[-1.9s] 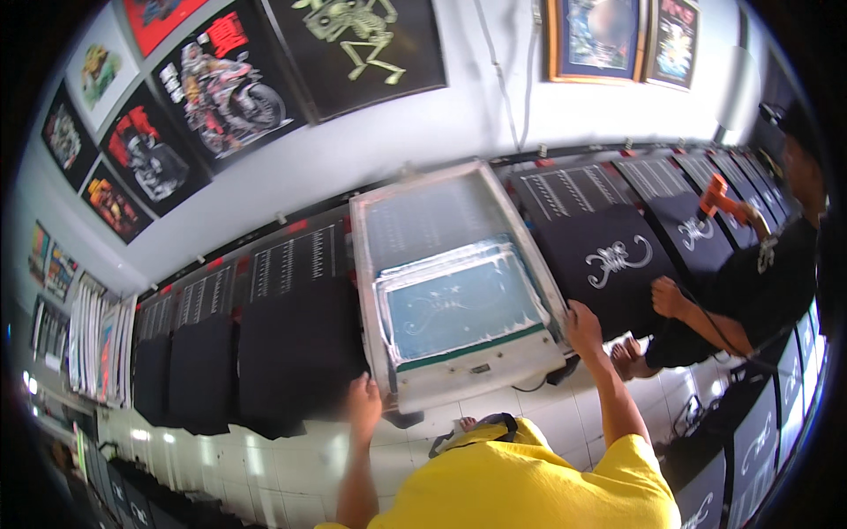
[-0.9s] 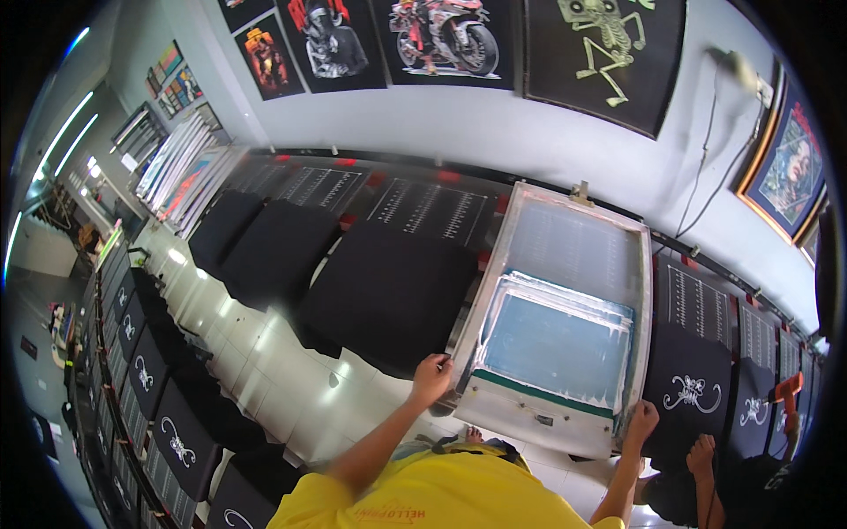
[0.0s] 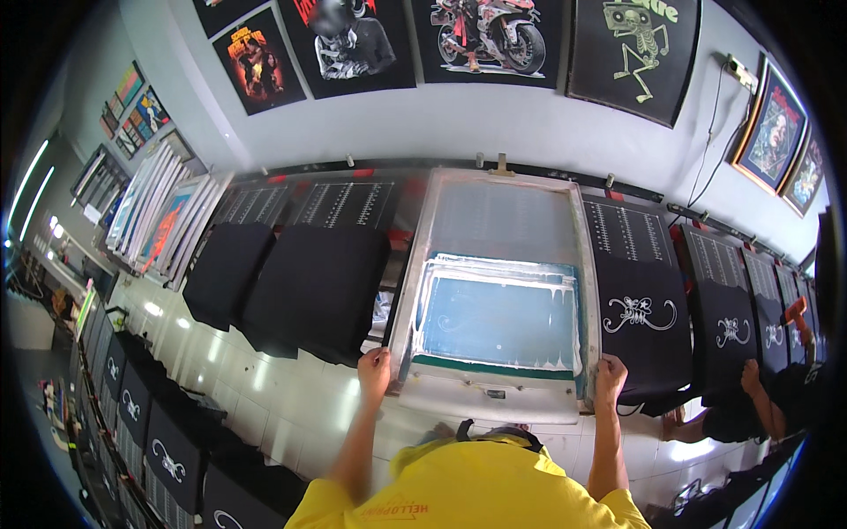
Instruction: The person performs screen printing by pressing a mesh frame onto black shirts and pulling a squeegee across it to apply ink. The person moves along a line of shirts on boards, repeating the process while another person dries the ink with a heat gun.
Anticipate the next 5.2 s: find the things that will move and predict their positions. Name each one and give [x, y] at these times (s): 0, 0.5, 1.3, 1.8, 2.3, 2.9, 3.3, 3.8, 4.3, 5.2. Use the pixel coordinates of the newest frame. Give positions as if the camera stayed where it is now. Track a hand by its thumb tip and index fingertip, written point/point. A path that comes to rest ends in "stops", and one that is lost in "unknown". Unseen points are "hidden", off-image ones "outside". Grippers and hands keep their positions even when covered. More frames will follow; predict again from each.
metal mesh printing screen frame: [500, 284] [487, 273] stops
aluminum squeegee with green blade: [492, 390] [476, 369] [470, 370] [466, 367] [470, 361] [479, 327] [488, 262] [490, 261] [484, 324] [471, 368]
left hand: [387, 350]/[388, 350] [376, 331]/[376, 331] [375, 333]/[373, 333] [364, 326]/[364, 328] [453, 399]/[462, 407] [452, 390]/[467, 407] [462, 393]/[461, 412] [464, 395]/[459, 414] [464, 393]/[459, 414] [433, 408]/[441, 404]
right hand: [603, 363]/[600, 357] [587, 347]/[584, 343] [581, 348]/[579, 343] [565, 349]/[573, 339] [499, 390]/[493, 369] [500, 335]/[502, 323] [507, 271]/[506, 255] [508, 266]/[504, 253] [502, 330]/[503, 319] [524, 369]/[535, 351]

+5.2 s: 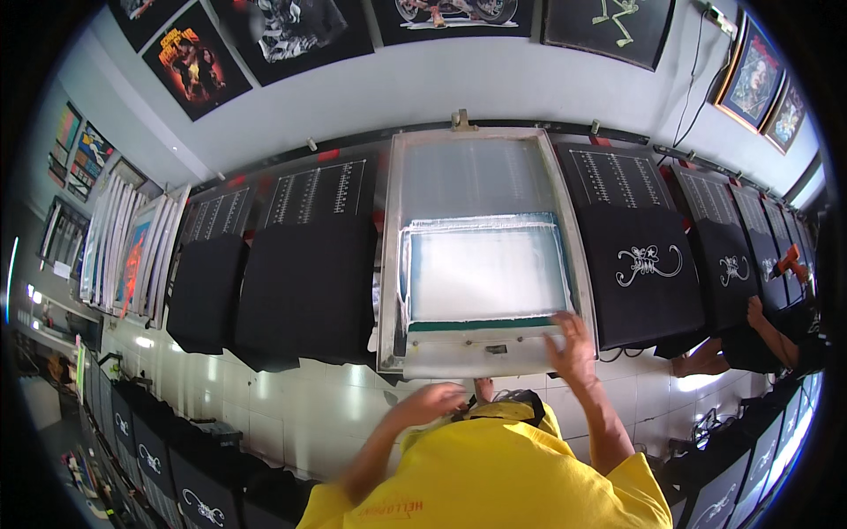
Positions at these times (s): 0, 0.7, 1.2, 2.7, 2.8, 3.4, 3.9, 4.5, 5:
aluminum squeegee with green blade: [490, 346] [490, 348] [492, 349] [490, 343] [490, 340] [484, 250] [483, 258] [489, 332] [486, 254]
left hand: [460, 397]/[465, 389] [379, 330]/[375, 334] [378, 328]/[373, 328] [414, 349]/[419, 341] [415, 345]/[420, 338] [413, 255]/[420, 247] [407, 264]/[415, 258] [414, 342]/[420, 329] [415, 259]/[419, 254]
right hand: [546, 338]/[554, 318] [594, 308]/[593, 302] [594, 306]/[594, 300] [569, 349]/[565, 339] [569, 344]/[565, 336] [557, 252]/[556, 246] [562, 265]/[559, 256] [568, 337]/[562, 324] [558, 260]/[556, 251]

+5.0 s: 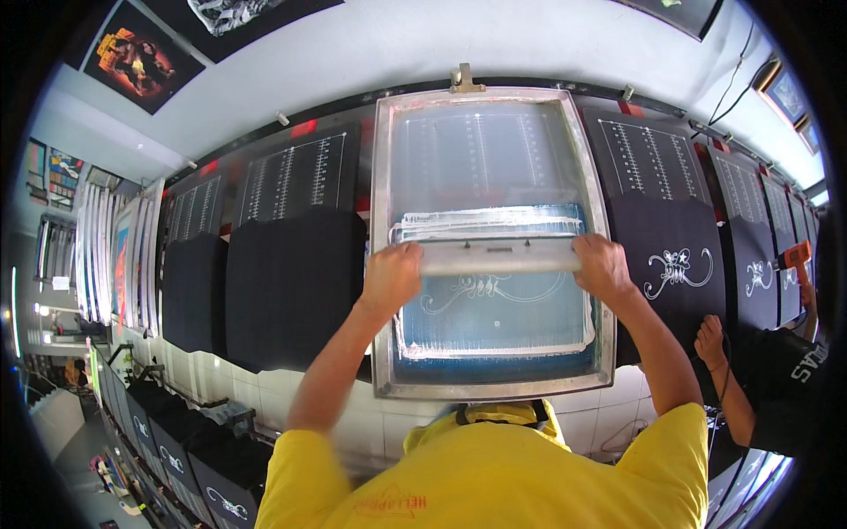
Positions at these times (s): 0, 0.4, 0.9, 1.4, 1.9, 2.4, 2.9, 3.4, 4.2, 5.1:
metal mesh printing screen frame: [487, 235] [487, 235] [487, 235] [487, 235] [487, 235] [487, 235] [487, 235] [492, 235] [489, 231] [425, 238]
aluminum squeegee with green blade: [496, 255] [491, 239] [498, 339] [498, 326] [493, 242] [499, 282] [497, 358] [496, 360] [498, 354] [428, 371]
left hand: [410, 264]/[415, 258] [404, 251]/[410, 243] [405, 349]/[414, 335] [410, 333]/[416, 322] [408, 256]/[415, 245] [402, 292]/[408, 286] [414, 382]/[423, 362] [396, 358]/[383, 335] [376, 331]/[377, 333] [304, 339]/[309, 336]
right hand: [581, 265]/[580, 255] [581, 246]/[578, 238] [584, 345]/[581, 332] [581, 335]/[578, 319] [579, 249]/[577, 240] [591, 288]/[586, 276] [563, 382]/[573, 360] [606, 344]/[616, 326] [613, 313]/[612, 312] [566, 334]/[564, 326]

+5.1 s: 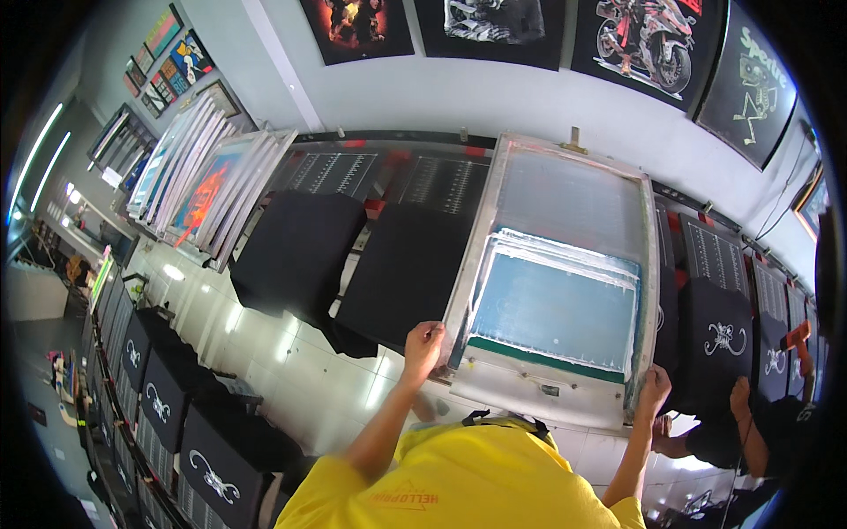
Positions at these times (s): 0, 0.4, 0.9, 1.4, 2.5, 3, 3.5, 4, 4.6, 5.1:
metal mesh printing screen frame: [561, 275] [481, 261] [457, 251] [456, 249] [459, 250] [456, 253] [445, 251] stops
aluminum squeegee with green blade: [545, 384] [455, 364] [434, 342] [432, 344] [440, 347] [436, 348] [429, 339] [420, 332] [437, 289] [458, 231]
left hand: [441, 326]/[440, 326] [354, 301]/[359, 312] [342, 289]/[343, 299] [343, 290]/[346, 295] [351, 290]/[351, 297] [347, 289]/[348, 297] [343, 281]/[344, 291] [398, 372]/[408, 381] [412, 361]/[424, 379] [416, 364]/[414, 384]
right hand: [650, 371]/[647, 367] [576, 359]/[574, 354] [553, 338]/[553, 334] [550, 340]/[549, 335] [555, 338]/[555, 337] [552, 337]/[554, 333] [544, 334]/[548, 318] [447, 365]/[438, 342] [459, 307]/[461, 293] [480, 243]/[481, 230]

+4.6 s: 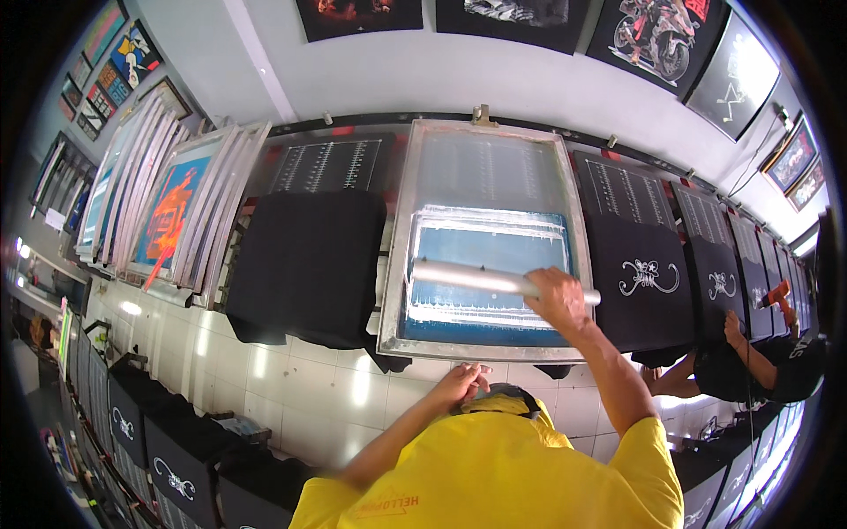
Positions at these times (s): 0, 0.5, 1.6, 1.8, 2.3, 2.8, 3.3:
aluminum squeegee with green blade: [500, 282] [500, 216] [497, 318] [495, 328] [490, 333] [489, 334] [487, 341]
left hand: [477, 361]/[489, 375] [478, 362]/[477, 382] [477, 362]/[476, 381] [479, 363]/[475, 383] [478, 371]/[474, 382] [375, 312]/[371, 310] [373, 315]/[370, 318]
right hand: [529, 296]/[531, 281] [527, 227]/[525, 214] [521, 332]/[523, 320] [516, 355]/[518, 336] [507, 367]/[513, 339] [590, 318]/[590, 308] [589, 318]/[587, 310]

